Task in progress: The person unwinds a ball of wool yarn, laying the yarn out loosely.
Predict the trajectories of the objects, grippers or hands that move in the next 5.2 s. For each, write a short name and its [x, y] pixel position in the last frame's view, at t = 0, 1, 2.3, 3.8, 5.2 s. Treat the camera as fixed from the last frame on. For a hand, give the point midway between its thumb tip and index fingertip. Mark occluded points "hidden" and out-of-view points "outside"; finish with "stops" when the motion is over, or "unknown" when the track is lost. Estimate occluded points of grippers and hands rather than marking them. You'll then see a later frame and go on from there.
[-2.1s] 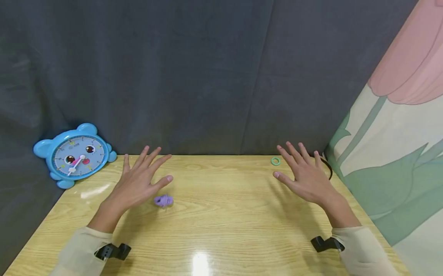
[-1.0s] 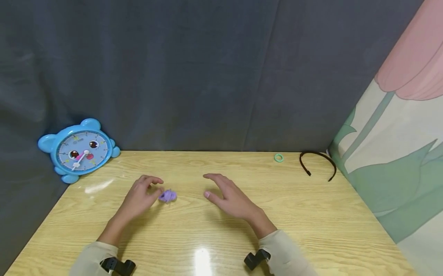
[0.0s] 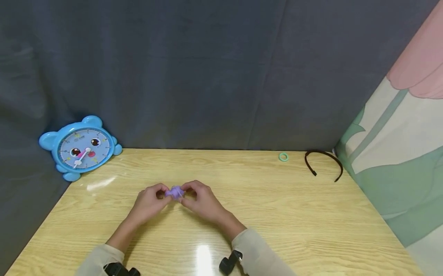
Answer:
small purple ball of yarn: [176, 193] [200, 191] [191, 186] [182, 179] [177, 177]
left hand: [175, 196] [199, 192] [190, 188] [180, 181] [176, 179]
right hand: [184, 194] [231, 190] [269, 178] [297, 177] [324, 172]

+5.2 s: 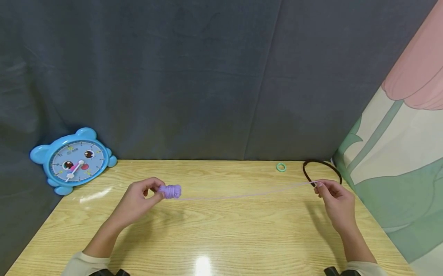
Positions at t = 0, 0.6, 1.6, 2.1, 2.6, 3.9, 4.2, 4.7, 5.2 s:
right hand: [322, 184] [331, 182] [326, 186] [284, 185] [231, 197] [191, 209] [201, 207] [222, 195] [237, 183]

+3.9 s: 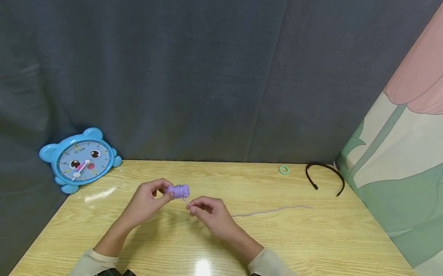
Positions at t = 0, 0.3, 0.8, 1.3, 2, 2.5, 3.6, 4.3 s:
right hand: [194, 209] [205, 207] [225, 196] [240, 185] [258, 183] [269, 185] [293, 185] [309, 180]

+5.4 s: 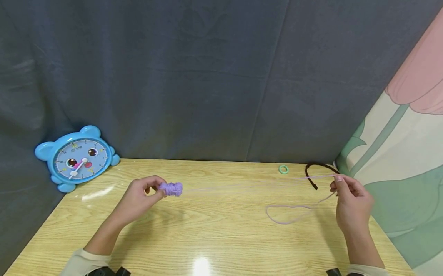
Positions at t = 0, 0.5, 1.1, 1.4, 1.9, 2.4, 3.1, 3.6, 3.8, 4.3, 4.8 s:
right hand: [340, 175] [349, 175] [347, 177] [337, 178] [291, 179] [244, 191] [200, 207] [185, 216] [190, 220] [210, 205] [234, 187]

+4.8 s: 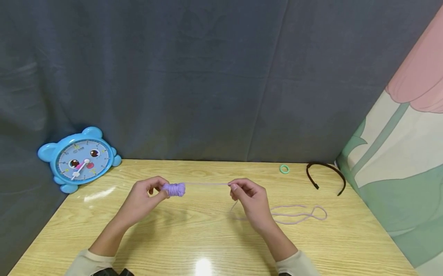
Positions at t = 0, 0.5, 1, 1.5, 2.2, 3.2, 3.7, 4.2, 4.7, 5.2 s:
small purple ball of yarn: [175, 189] [175, 189] [173, 188] [174, 188] [175, 189] [173, 188] [171, 188] [170, 186] [166, 182] [162, 185]
left hand: [174, 191] [174, 190] [172, 190] [173, 190] [173, 191] [172, 190] [171, 188] [169, 187] [166, 183] [163, 185]
right hand: [235, 187] [247, 185] [262, 184] [273, 184] [287, 179] [317, 170] [327, 169] [333, 167] [337, 167] [346, 166]

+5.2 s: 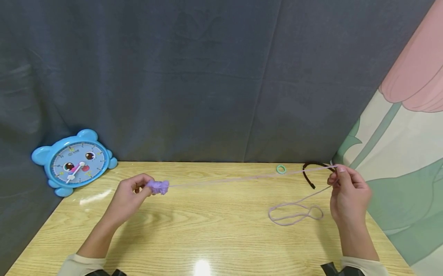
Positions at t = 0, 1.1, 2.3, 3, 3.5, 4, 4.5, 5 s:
right hand: [341, 165] [336, 169] [240, 184] [199, 199] [185, 214] [200, 215] [231, 192] [245, 190]

